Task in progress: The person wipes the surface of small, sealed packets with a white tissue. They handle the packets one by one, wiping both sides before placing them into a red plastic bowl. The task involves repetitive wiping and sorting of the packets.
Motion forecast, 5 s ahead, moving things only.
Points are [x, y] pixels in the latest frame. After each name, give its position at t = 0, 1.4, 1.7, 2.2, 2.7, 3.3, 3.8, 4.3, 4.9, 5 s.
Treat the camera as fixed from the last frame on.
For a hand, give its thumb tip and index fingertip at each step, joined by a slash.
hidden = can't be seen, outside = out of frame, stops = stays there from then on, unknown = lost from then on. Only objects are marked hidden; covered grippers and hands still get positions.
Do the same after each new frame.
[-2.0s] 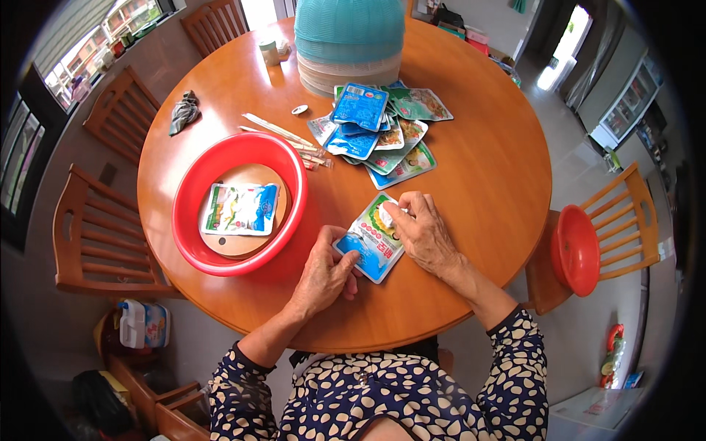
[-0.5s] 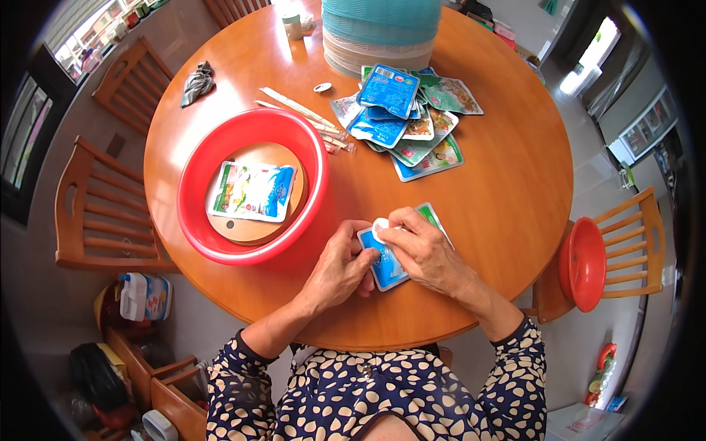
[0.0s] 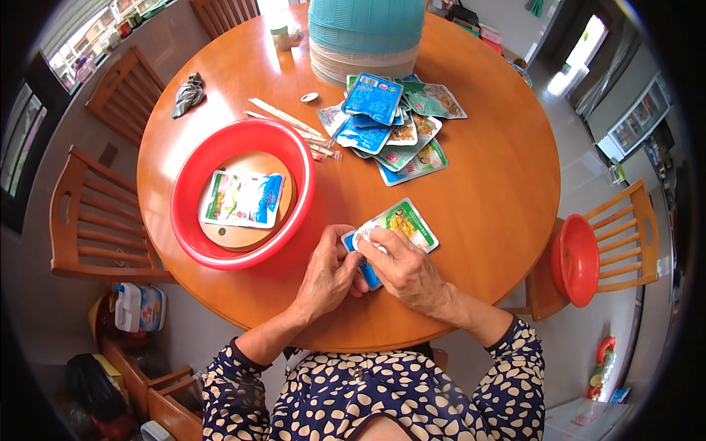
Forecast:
white tissue: [363, 237] [390, 215] [380, 231] [379, 221] [387, 237] [386, 245] [364, 205] [350, 230] [373, 236] [368, 218]
blue, white and green sealed packet: [389, 243] [384, 251] [390, 251] [393, 240] [389, 257] [380, 258] [384, 256] stops
left hand: [359, 251]/[354, 236] [360, 260]/[352, 261] [360, 251]/[356, 248] [361, 239]/[354, 236] [362, 236]/[354, 235] [402, 309]/[396, 277] [386, 301]/[390, 280] stops
right hand: [375, 263]/[362, 240] [396, 234]/[390, 215] [397, 250]/[382, 232] [389, 234]/[379, 220] [398, 243]/[388, 237] [396, 254]/[386, 246] [376, 213]/[365, 205] [362, 239]/[350, 230] [386, 245]/[374, 235] [378, 228]/[367, 216]

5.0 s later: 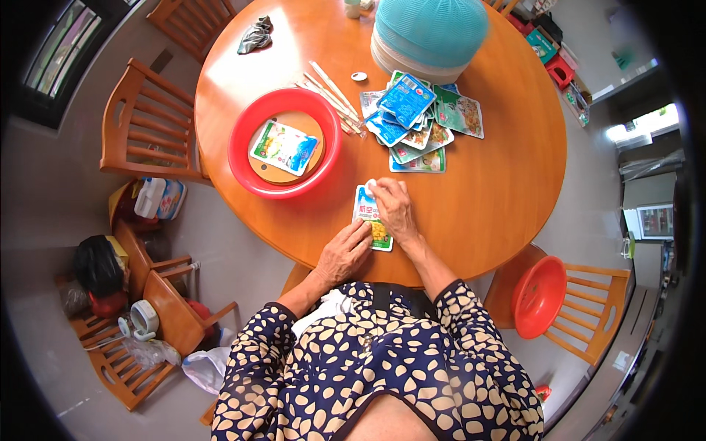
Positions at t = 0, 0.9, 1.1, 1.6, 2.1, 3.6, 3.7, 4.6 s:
white tissue: [372, 186] [381, 187] [377, 216] [354, 196] [371, 235] [381, 198] [381, 198] [384, 219]
blue, white and green sealed packet: [374, 217] [373, 217] [374, 216] [375, 219] [382, 221] [362, 209] [361, 208] [378, 207]
left hand: [367, 248]/[370, 237] [365, 247]/[369, 238] [364, 247]/[369, 238] [360, 250]/[371, 239] [361, 254]/[371, 244] [358, 217]/[354, 204] [357, 213]/[355, 202] [362, 192]/[389, 188]
right hand: [377, 196]/[371, 185] [384, 195]/[383, 189] [383, 224]/[379, 218] [360, 203]/[355, 199] [381, 247]/[374, 238] [381, 205]/[381, 195] [381, 205]/[381, 195] [390, 228]/[389, 218]

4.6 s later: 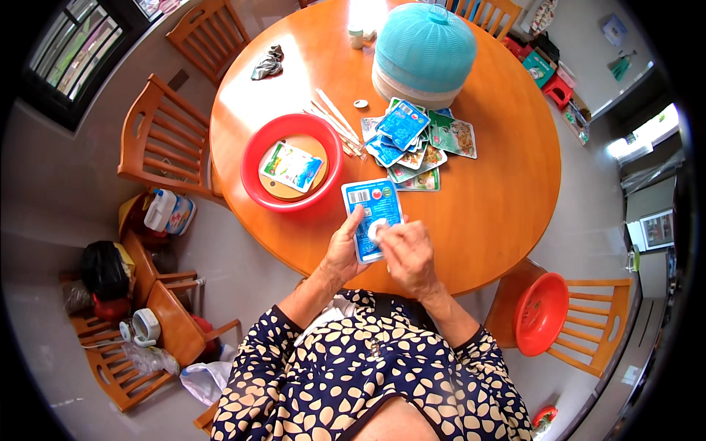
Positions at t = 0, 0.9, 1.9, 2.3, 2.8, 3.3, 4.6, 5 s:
white tissue: [378, 229] [368, 227] [369, 245] [380, 206] [373, 213] [385, 190] [381, 205] [360, 226]
blue, white and green sealed packet: [374, 219] [389, 223] [381, 215] [380, 217] [383, 218] [383, 222] [375, 219] [367, 211]
left hand: [359, 206]/[384, 203] [350, 198]/[403, 206] [339, 194]/[396, 195] [338, 195]/[388, 195] [341, 195]/[393, 199] [346, 197]/[389, 196] [345, 198]/[385, 197] [342, 193]/[382, 194]
right hand: [384, 239]/[383, 228] [377, 242]/[368, 226] [377, 257]/[371, 247] [386, 219]/[384, 207] [385, 231]/[377, 217] [391, 208]/[387, 193] [390, 223]/[383, 213] [367, 240]/[359, 230]

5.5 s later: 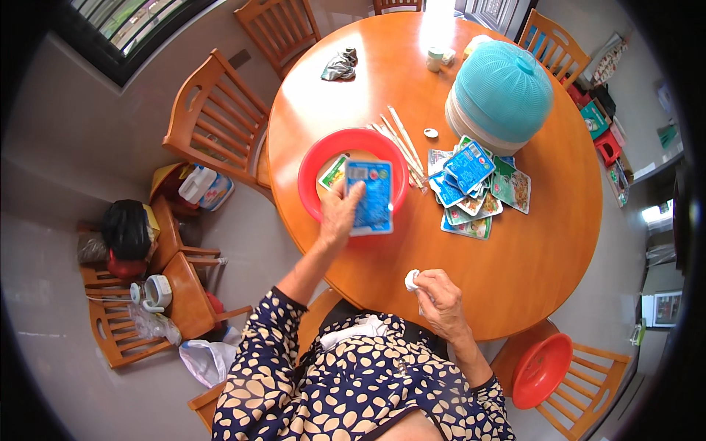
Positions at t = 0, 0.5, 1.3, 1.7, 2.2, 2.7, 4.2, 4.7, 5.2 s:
white tissue: [413, 280] [406, 278] [429, 265] [434, 270] [474, 246] [470, 232] [436, 250] [461, 243] [424, 276]
blue, white and green sealed packet: [370, 197] [336, 170] [341, 173] stops
blue sealed packet: [469, 166] [469, 166] [469, 165] [461, 172] [457, 239] [451, 262] [448, 270] stops
left hand: [359, 182]/[360, 178] [334, 162]/[326, 140] [449, 171]/[438, 147] [454, 183]/[440, 167] [444, 229]/[454, 228] [432, 244]/[452, 241] [417, 236]/[454, 250] [417, 239]/[450, 249] [411, 235]/[453, 256]
right hand: [417, 290]/[414, 282] [413, 287]/[410, 278] [431, 274]/[432, 266] [435, 279]/[437, 271] [469, 264]/[478, 248] [470, 250]/[474, 233] [435, 270]/[437, 252] [458, 261]/[461, 250] [427, 288]/[427, 277]

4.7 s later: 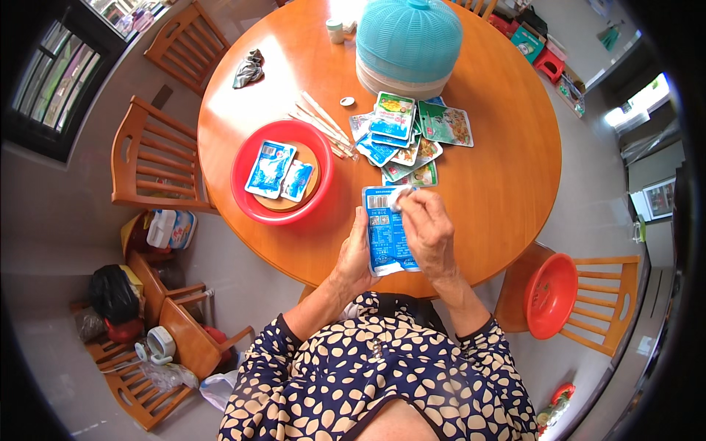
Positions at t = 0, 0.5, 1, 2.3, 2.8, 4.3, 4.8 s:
white tissue: [399, 196] [370, 240] [371, 181] [401, 228] [377, 254] [384, 252] [403, 236]
blue sealed packet: [393, 229] [391, 231] [388, 225] [379, 221] [378, 221] [373, 222] [378, 225]
left hand: [355, 206]/[394, 206] [345, 205]/[399, 211] [347, 201]/[389, 197] [350, 201]/[386, 198] [347, 199]/[387, 197] [342, 199]/[386, 197] [348, 203]/[387, 203]
right hand: [404, 215]/[401, 202] [379, 251]/[372, 241] [375, 199]/[372, 181] [405, 244]/[402, 228] [392, 266]/[381, 255] [398, 262]/[389, 253] [414, 253]/[404, 237]

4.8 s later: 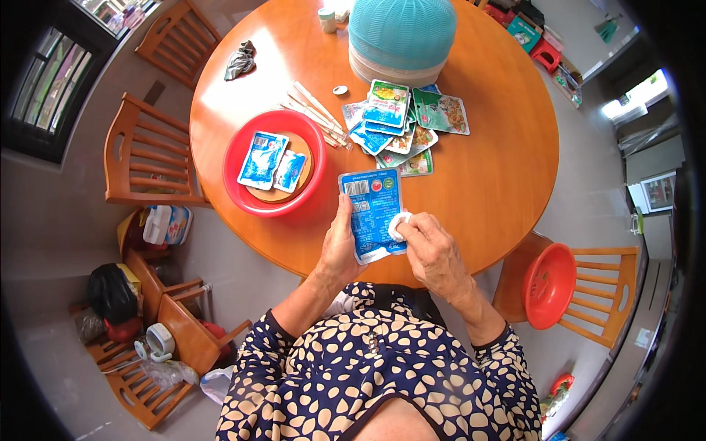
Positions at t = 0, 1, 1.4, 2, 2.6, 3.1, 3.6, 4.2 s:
white tissue: [398, 226] [385, 214] [389, 210] [389, 186] [358, 185] [355, 228] [392, 257] [404, 188]
blue sealed packet: [373, 215] [380, 221] [379, 220] [383, 226] [383, 225] [376, 222] [384, 231] [383, 228]
left hand: [342, 193]/[382, 192] [350, 199]/[386, 195] [350, 200]/[385, 197] [351, 204]/[387, 205] [343, 201]/[386, 199] [320, 195]/[383, 199] [345, 201]/[390, 205] [346, 202]/[387, 202]
right hand: [411, 243]/[400, 227] [391, 219]/[392, 201] [391, 224]/[391, 203] [398, 199]/[397, 184] [370, 198]/[362, 184] [367, 238]/[359, 230] [400, 263]/[393, 256] [406, 199]/[409, 189]

